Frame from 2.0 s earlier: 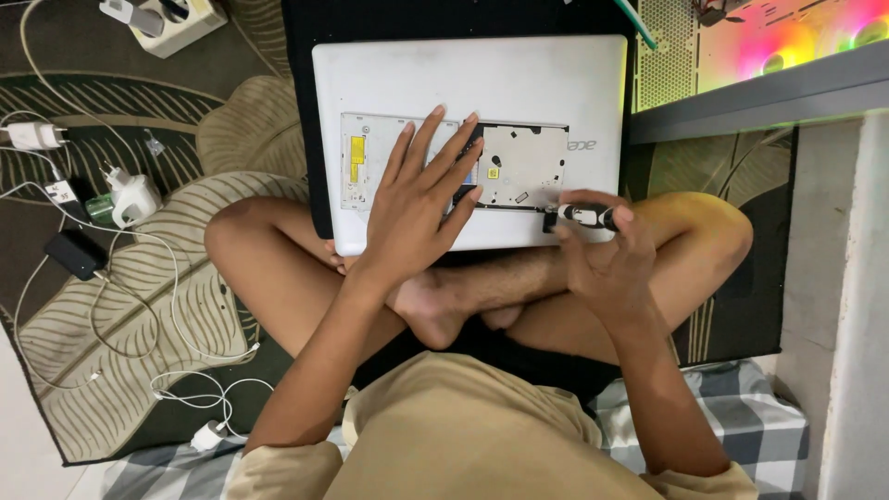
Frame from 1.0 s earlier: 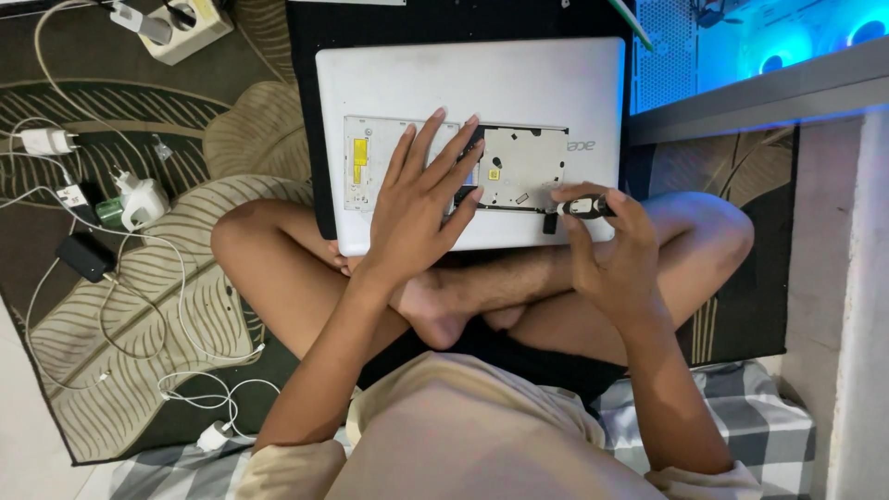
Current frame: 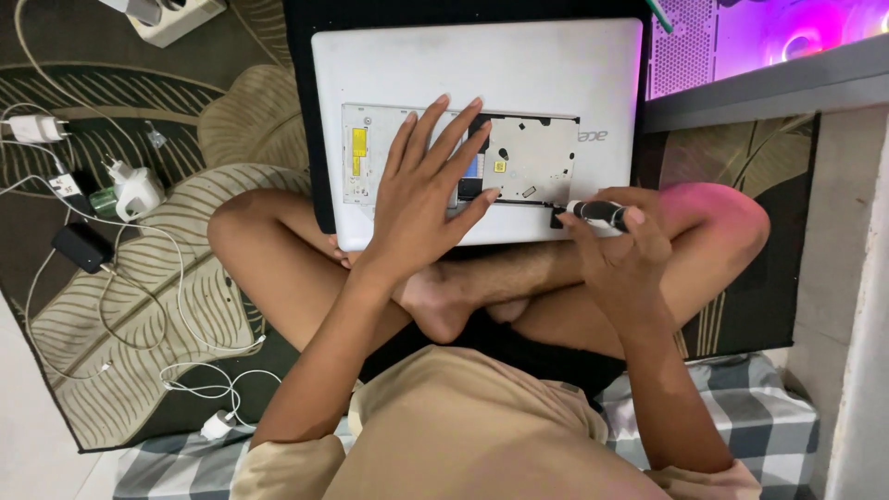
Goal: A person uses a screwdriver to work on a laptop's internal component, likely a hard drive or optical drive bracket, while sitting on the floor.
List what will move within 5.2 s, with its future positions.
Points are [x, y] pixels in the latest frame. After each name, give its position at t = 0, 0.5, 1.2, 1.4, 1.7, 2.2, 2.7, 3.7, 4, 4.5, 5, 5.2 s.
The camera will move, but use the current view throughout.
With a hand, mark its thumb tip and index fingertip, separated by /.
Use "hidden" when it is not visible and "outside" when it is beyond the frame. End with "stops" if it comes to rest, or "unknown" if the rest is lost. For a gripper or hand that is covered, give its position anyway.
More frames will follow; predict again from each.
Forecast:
black and white precision screwdriver: [597, 211] [608, 212] [595, 210] [596, 208] [600, 204] [605, 199] [671, 200] [695, 229] [690, 230] [729, 223] [608, 90] [595, 90]
left hand: [498, 189]/[491, 126] [499, 192]/[492, 135] [447, 168]/[472, 118] [448, 161]/[468, 120] [446, 164]/[469, 116] [448, 156]/[477, 136] [542, 229]/[557, 205] outside/[497, 3] outside outside [504, 177]/[494, 114] [500, 173]/[491, 111]
right hand: [570, 219]/[632, 212] [579, 228]/[647, 205] [567, 216]/[605, 196] [570, 215]/[633, 199] [577, 212]/[631, 190] [591, 220]/[661, 194] [632, 210]/[757, 190] [666, 234]/[751, 217] [659, 238]/[747, 219] [691, 226]/[800, 225] [569, 100]/[687, 53] [556, 100]/[659, 52]

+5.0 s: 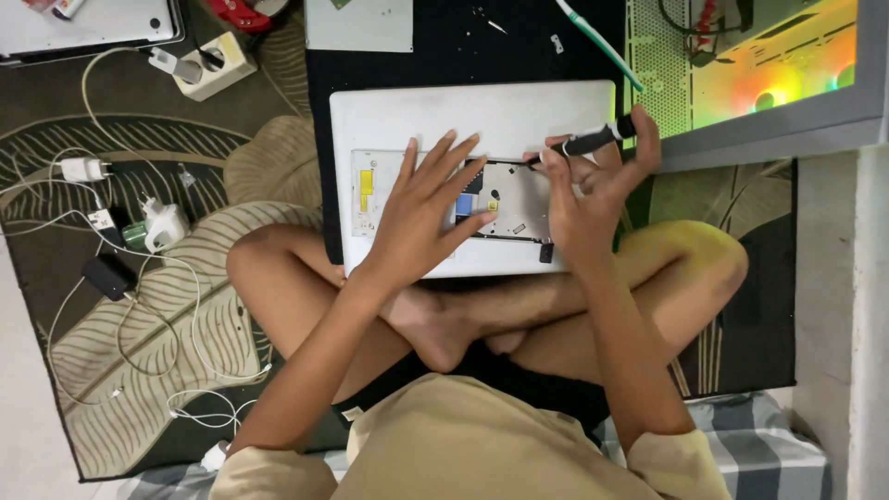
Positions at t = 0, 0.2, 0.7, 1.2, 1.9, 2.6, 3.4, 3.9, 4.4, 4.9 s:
black and white precision screwdriver: [586, 142] [576, 141] [555, 152] [542, 163] [547, 156] [557, 155] [552, 155] [548, 158] [550, 155] [598, 129]
right hand: [554, 150]/[651, 112] [543, 149]/[627, 110] [534, 164]/[601, 127] [519, 168]/[564, 138] [518, 167]/[572, 134] [521, 166]/[590, 135] [530, 171]/[588, 130] [532, 170]/[587, 135] [519, 168]/[584, 129] [567, 138]/[675, 98]

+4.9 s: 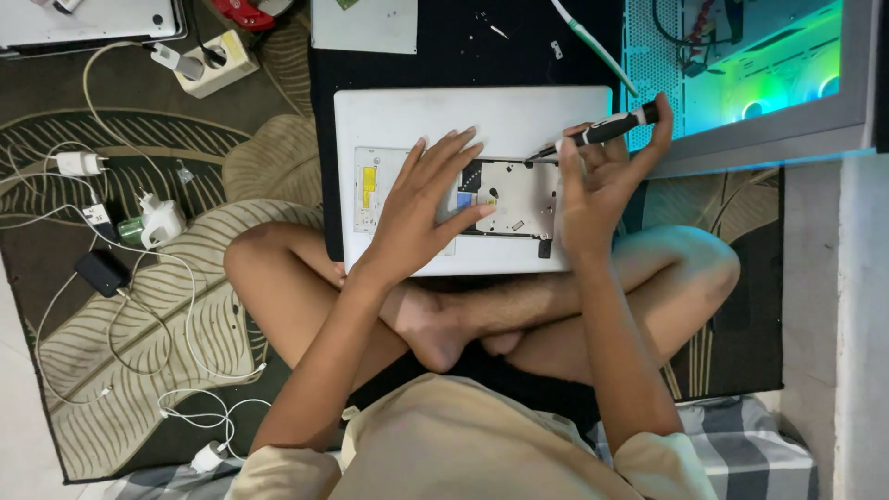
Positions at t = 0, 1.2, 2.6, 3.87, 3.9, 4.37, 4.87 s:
black and white precision screwdriver: [600, 132] [612, 127] [616, 192] [589, 203] stops
left hand: [495, 211]/[484, 148] [487, 28]/[491, 21] [510, 222]/[506, 166] stops
right hand: [570, 140]/[675, 103] [576, 149]/[671, 101] [589, 196]/[678, 177] [564, 209]/[624, 184] [568, 211]/[630, 186] [560, 222]/[626, 189] [564, 220]/[632, 182]

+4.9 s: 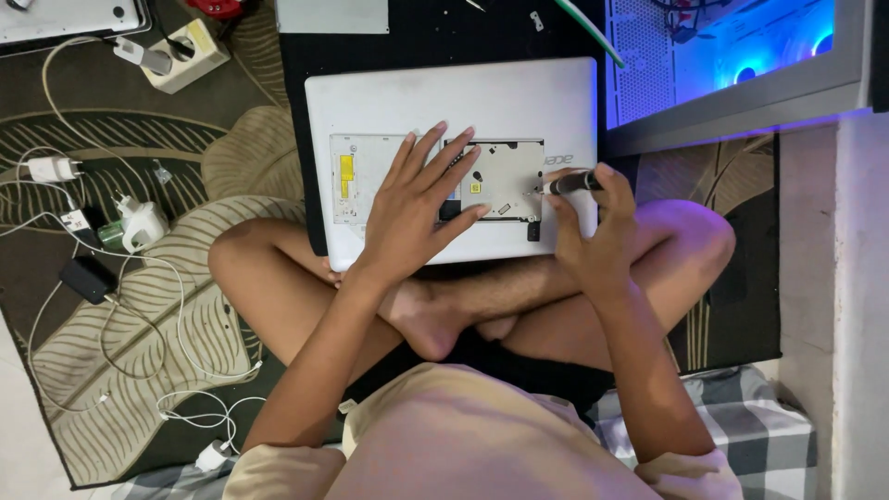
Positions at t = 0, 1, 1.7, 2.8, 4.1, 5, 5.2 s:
black and white precision screwdriver: [571, 183] [578, 178] [570, 181] [574, 179] [581, 161] stops
left hand: [496, 209]/[486, 149] [492, 207]/[484, 149] [495, 208]/[484, 150] [493, 208]/[482, 150] [468, 195]/[466, 190] outside outside
right hand: [547, 202]/[614, 160] [559, 197]/[620, 155] [541, 199]/[601, 151] [546, 196]/[601, 154] [548, 170]/[654, 134] [555, 177]/[633, 125] [554, 180]/[634, 127]

